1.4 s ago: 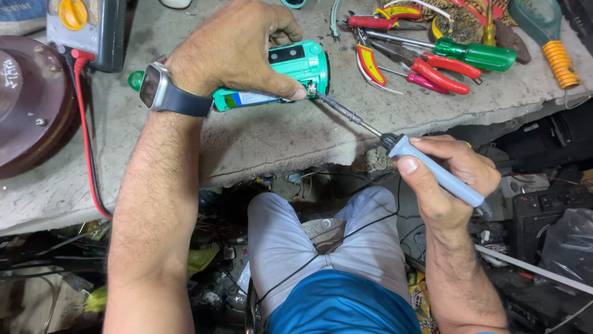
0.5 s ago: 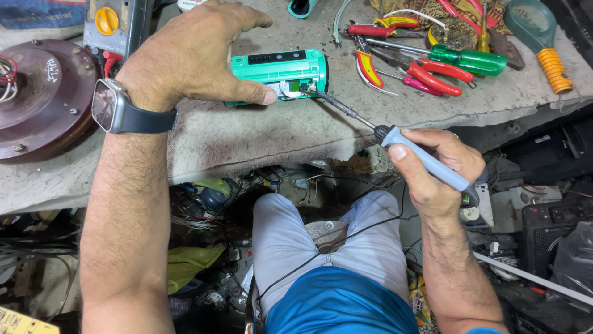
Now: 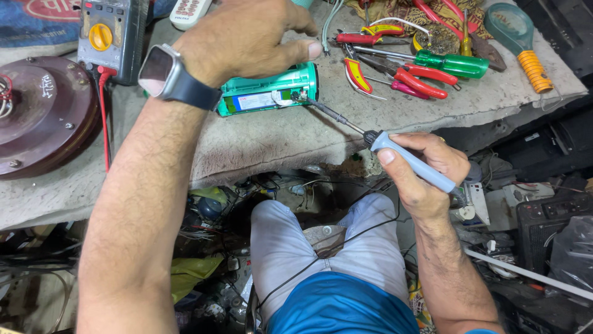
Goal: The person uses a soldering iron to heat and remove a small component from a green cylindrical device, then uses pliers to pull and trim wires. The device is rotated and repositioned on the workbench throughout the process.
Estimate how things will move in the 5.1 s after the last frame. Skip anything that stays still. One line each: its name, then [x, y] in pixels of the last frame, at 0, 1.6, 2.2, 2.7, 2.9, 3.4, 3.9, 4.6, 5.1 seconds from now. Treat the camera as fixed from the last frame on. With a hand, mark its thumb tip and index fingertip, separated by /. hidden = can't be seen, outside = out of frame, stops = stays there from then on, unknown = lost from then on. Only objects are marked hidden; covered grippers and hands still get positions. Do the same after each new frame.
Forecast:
small pink-handled screwdriver: [397, 86] [410, 91] [346, 74] [279, 56] [248, 48] [254, 60] [205, 36] [297, 127] [232, 116]
left hand: [314, 54]/[309, 32] [401, 75]/[413, 69] unknown

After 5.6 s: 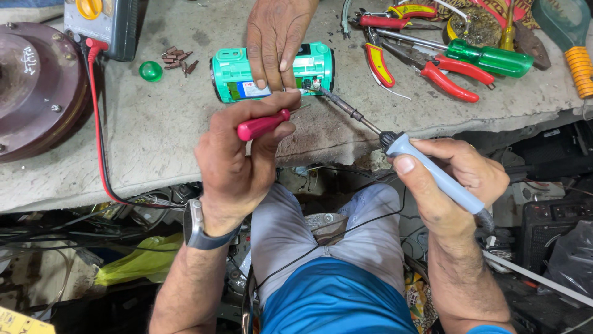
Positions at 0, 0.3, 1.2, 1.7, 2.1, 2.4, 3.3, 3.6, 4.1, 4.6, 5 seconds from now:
soldering iron with light blue handle: [402, 147] [401, 147] [400, 149] [401, 149] [401, 147] [400, 148] [401, 143] [403, 138] [411, 129] [402, 132] [401, 135]
small pink-handled screwdriver: [276, 119] [289, 109] [300, 108] [308, 117] [316, 119] [315, 116] [305, 102] [300, 102] [287, 104] [281, 101] [279, 100]
left hand: [287, 120]/[265, 105] [297, 112]/[283, 95] [289, 116]/[298, 97] [318, 121]/[300, 110] [321, 126]/[310, 124] [324, 117]/[309, 118] [315, 103]/[296, 107] [313, 98]/[290, 101] [301, 97]/[277, 105] [297, 92]/[274, 98] [294, 92]/[273, 98]
right hand: [404, 159]/[414, 148] [403, 158]/[412, 147] [398, 159]/[411, 147] [399, 159]/[413, 148] [398, 159]/[414, 146] [397, 159]/[414, 146] [398, 157]/[418, 137] [403, 154]/[423, 132] [421, 142]/[426, 119] [410, 145]/[417, 122] [409, 148]/[414, 128]

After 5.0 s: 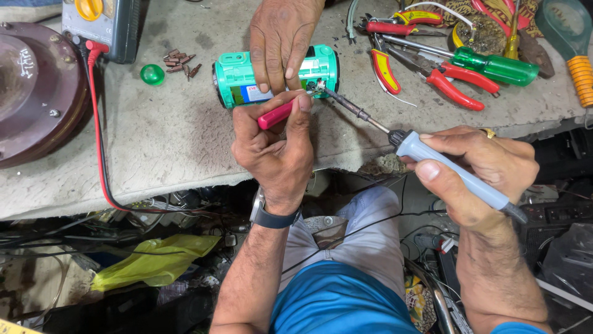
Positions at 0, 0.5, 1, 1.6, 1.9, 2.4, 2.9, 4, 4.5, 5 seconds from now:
soldering iron with light blue handle: [413, 147] outside outside outside [584, 145] [575, 150] [467, 126] [444, 105] stops
right hand: [422, 160]/[427, 139] outside outside outside outside/[592, 149] outside/[587, 155] [487, 127]/[491, 119] [453, 104]/[458, 100] [453, 102]/[455, 97] [453, 108]/[453, 99]

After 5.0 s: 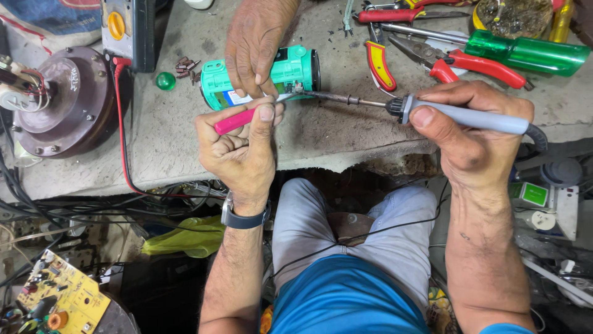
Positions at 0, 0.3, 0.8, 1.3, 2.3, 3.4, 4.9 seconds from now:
soldering iron with light blue handle: [413, 109] [412, 111] [410, 128] [409, 129] [415, 117] [402, 114] [404, 80]
left hand: [263, 109]/[240, 109] [261, 111]/[242, 110] [256, 118]/[232, 122] [257, 122]/[240, 129] [254, 124]/[238, 131] [263, 123]/[246, 134] [256, 118]/[251, 130]
right hand: [423, 113]/[428, 101] [425, 115]/[421, 111] [430, 138]/[423, 121] [426, 141]/[423, 121] [433, 121]/[435, 109] [422, 120]/[420, 102] [424, 73]/[421, 58]

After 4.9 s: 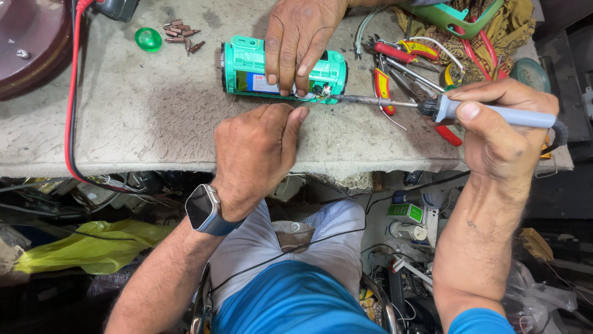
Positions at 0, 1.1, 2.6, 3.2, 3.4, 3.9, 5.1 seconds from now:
soldering iron with light blue handle: [446, 109] [440, 130] [447, 121] [444, 121] [437, 129] [426, 141] [428, 152]
left hand: [305, 112]/[288, 123] [305, 109]/[290, 122] [307, 103]/[297, 108] [306, 103]/[296, 113] [306, 102]/[296, 114] [306, 102]/[296, 114] [309, 104]/[299, 120]
right hand: [468, 107]/[465, 95] [454, 138]/[458, 122] [460, 126]/[461, 110] [454, 129]/[456, 113] [449, 139]/[453, 121] [434, 152]/[439, 140] [431, 165]/[443, 148]

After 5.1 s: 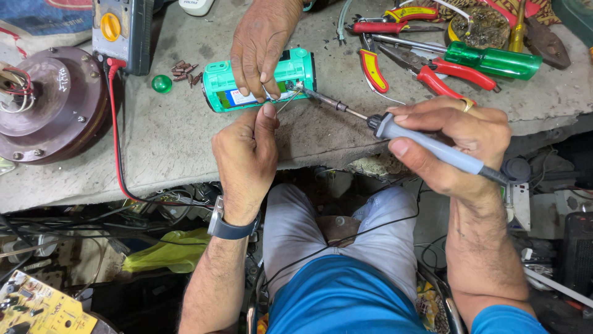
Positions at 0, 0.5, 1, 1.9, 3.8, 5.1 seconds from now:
soldering iron with light blue handle: [389, 127] [465, 141] [493, 188] [493, 226] outside hidden
small pink-handled screwdriver: [280, 109] [264, 131] [296, 154] [371, 138] [382, 83] [382, 83]
left hand: [270, 107]/[271, 122] [258, 133]/[260, 140] [291, 159]/[294, 140] [362, 146]/[372, 129] [268, 120]/[253, 58] [267, 101]/[262, 47]
right hand: [394, 141]/[405, 120] [487, 148]/[481, 136] [515, 202]/[507, 183] [495, 220]/[486, 211] outside unknown

